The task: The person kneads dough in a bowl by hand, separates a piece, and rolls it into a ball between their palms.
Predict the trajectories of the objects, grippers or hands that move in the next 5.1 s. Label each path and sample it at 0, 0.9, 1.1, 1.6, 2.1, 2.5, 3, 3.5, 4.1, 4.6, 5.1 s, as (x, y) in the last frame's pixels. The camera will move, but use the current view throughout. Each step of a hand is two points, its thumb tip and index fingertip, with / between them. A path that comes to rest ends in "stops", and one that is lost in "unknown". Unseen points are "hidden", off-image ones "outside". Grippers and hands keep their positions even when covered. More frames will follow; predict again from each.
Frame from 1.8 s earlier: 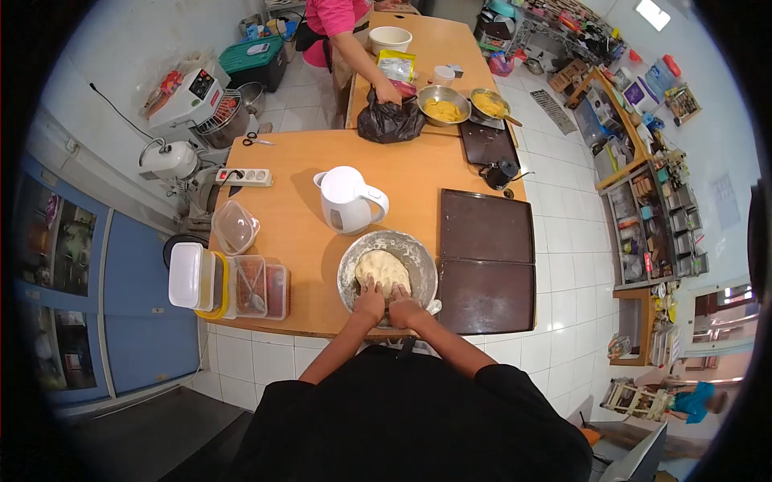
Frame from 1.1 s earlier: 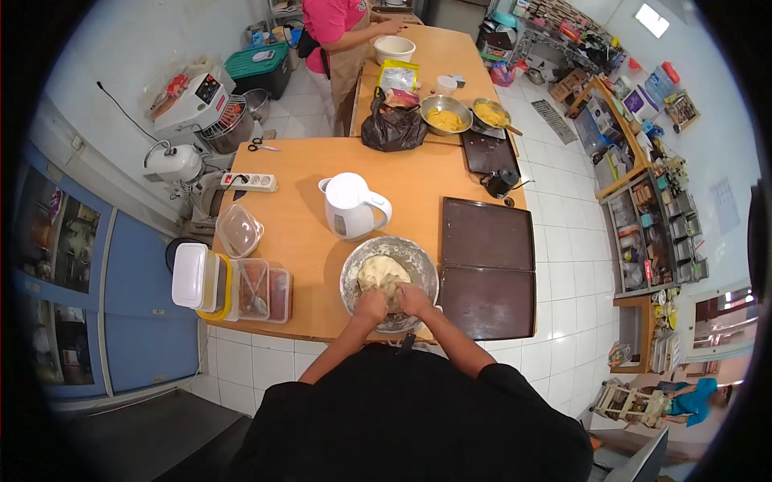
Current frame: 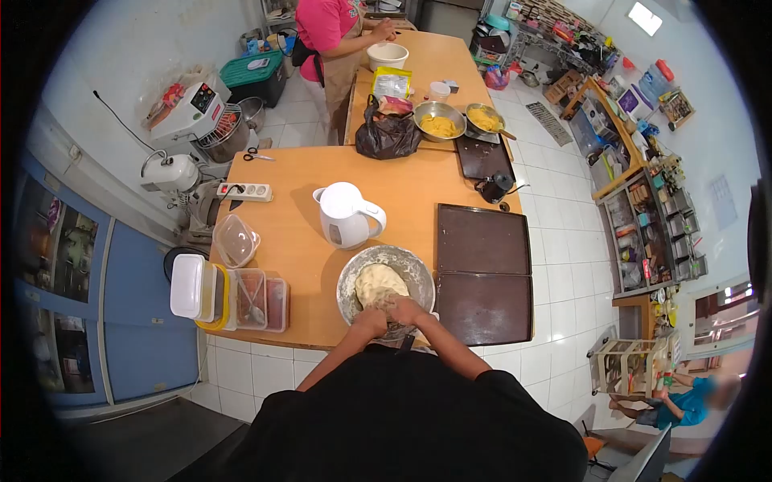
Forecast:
pale lump of dough: (381, 284) (380, 285) (381, 287) (379, 286) (376, 284) (375, 283) (373, 283) (374, 284) (374, 296) (371, 299) (376, 305)
left hand: (381, 320)/(380, 315) (380, 321)/(378, 318) (376, 328)/(376, 320) (381, 329)/(378, 310) (378, 324)/(375, 318) (372, 317)/(370, 303) (377, 315)/(371, 308) (381, 326)/(379, 308) (370, 302)/(365, 295) (338, 288)/(332, 281) (342, 290)/(339, 284)
right hand: (387, 306)/(385, 299) (390, 318)/(389, 317) (386, 316)/(390, 314) (387, 324)/(378, 303) (380, 312)/(378, 298) (387, 319)/(386, 303) (384, 311)/(378, 306) (389, 326)/(389, 324) (371, 277)/(374, 268) (359, 276)/(366, 261) (362, 311)/(372, 307)

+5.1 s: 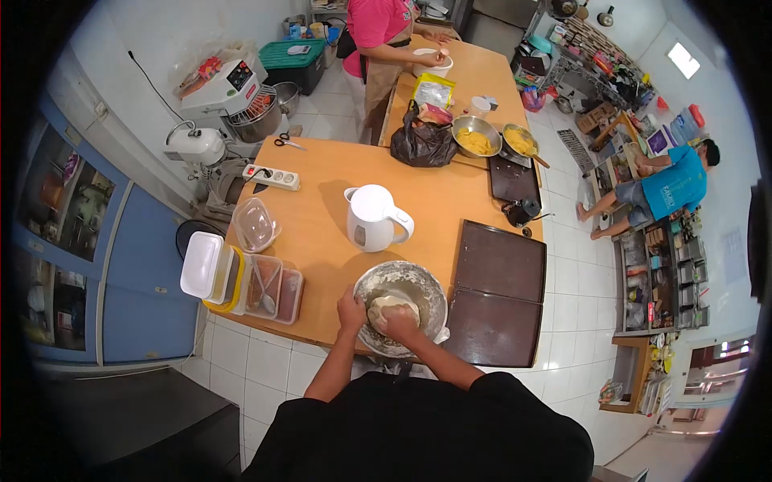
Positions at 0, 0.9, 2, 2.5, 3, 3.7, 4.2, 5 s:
pale lump of dough: (391, 312) (392, 296) (394, 317) (392, 305) (389, 303) (385, 309) (380, 305) (388, 296)
large floury steel mixing bowl: (399, 308) (400, 299) (398, 298) (399, 297) (397, 295) stops
right hand: (376, 316)/(386, 314) (373, 292)/(379, 291) (376, 315)/(385, 317) (377, 296)/(382, 293) (372, 285)/(379, 277) (392, 292)/(399, 296) (373, 304)/(380, 310) (398, 259)/(392, 270)

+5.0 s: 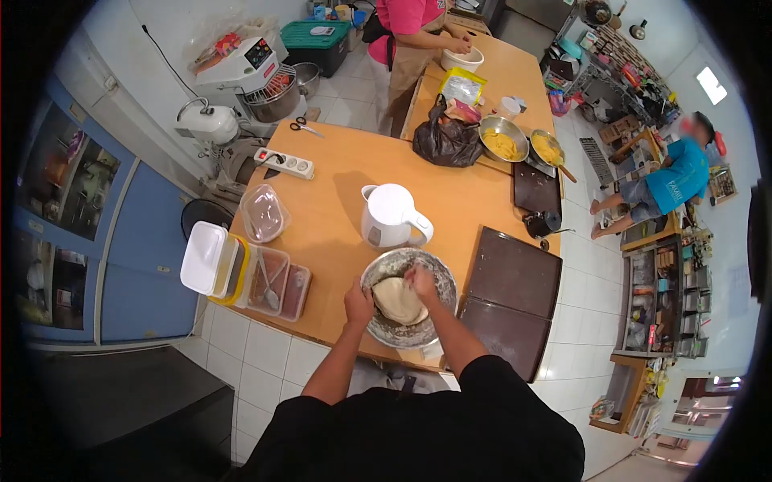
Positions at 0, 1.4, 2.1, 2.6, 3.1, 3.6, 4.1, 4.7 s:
right hand: (412, 263)/(404, 274) (387, 298)/(394, 295) (418, 282)/(427, 279) (395, 308)/(403, 310) (387, 300)/(392, 315) (404, 279)/(408, 278) (394, 300)/(399, 319) (393, 297)/(403, 305)

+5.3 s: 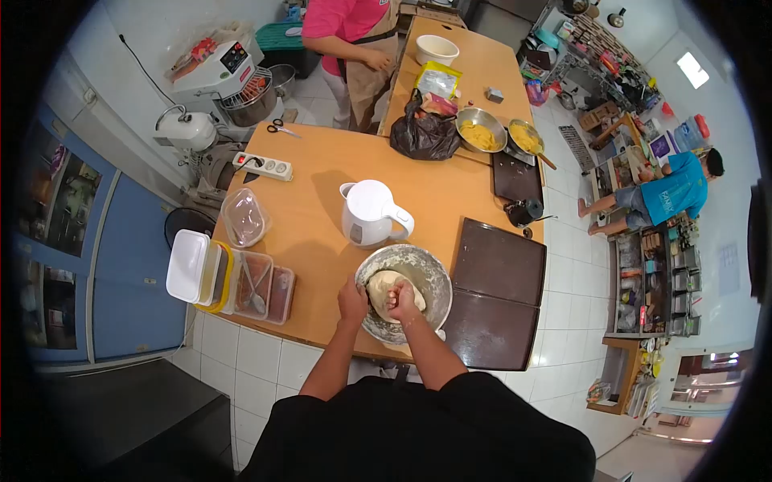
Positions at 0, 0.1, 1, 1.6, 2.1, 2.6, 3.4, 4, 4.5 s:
right hand: (398, 279)/(393, 285) (398, 277)/(390, 287) (397, 285)/(396, 296) (379, 271)/(380, 282) (398, 267)/(397, 273) (380, 278)/(379, 287) (379, 281)/(376, 294) (374, 291)/(376, 292) (377, 306)/(384, 309)

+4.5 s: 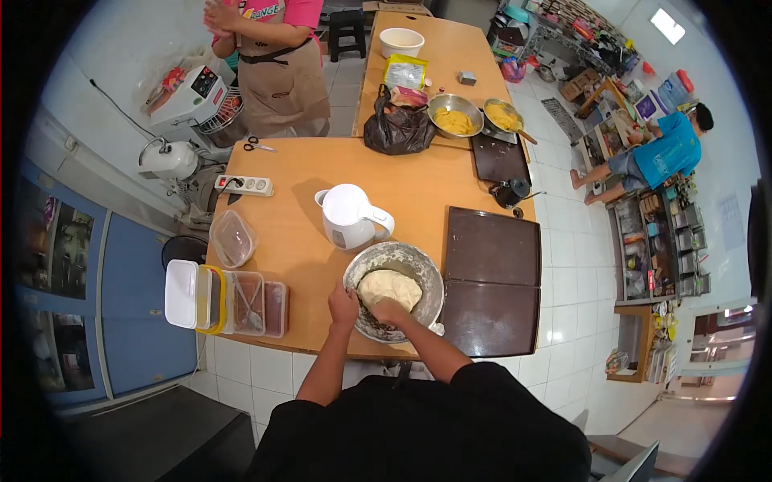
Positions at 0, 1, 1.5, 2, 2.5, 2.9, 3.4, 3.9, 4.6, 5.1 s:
right hand: (371, 308)/(379, 310) (365, 299)/(368, 305) (361, 301)/(368, 309) (386, 292)/(384, 307) (381, 298)/(390, 303) (400, 280)/(394, 293) (383, 284)/(377, 300) (380, 287)/(381, 300) (369, 278)/(360, 293) (363, 289)/(367, 294)

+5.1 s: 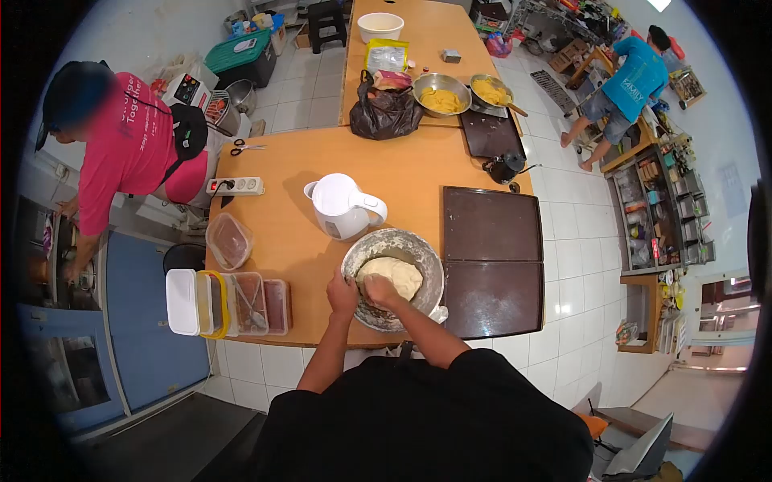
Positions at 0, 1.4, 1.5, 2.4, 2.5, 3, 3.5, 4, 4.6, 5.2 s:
pale lump of dough: (390, 280) (387, 282) (387, 282) (387, 280) (383, 285) (379, 286) (375, 291) (377, 281) stops
right hand: (362, 278)/(367, 282) (389, 264)/(394, 278) (391, 262)/(394, 276) (386, 275)/(387, 281) (395, 263)/(399, 262) (378, 283)/(389, 275) (369, 297)/(373, 307) (374, 270)/(386, 279) (370, 291)/(369, 307) (370, 281)/(380, 288)

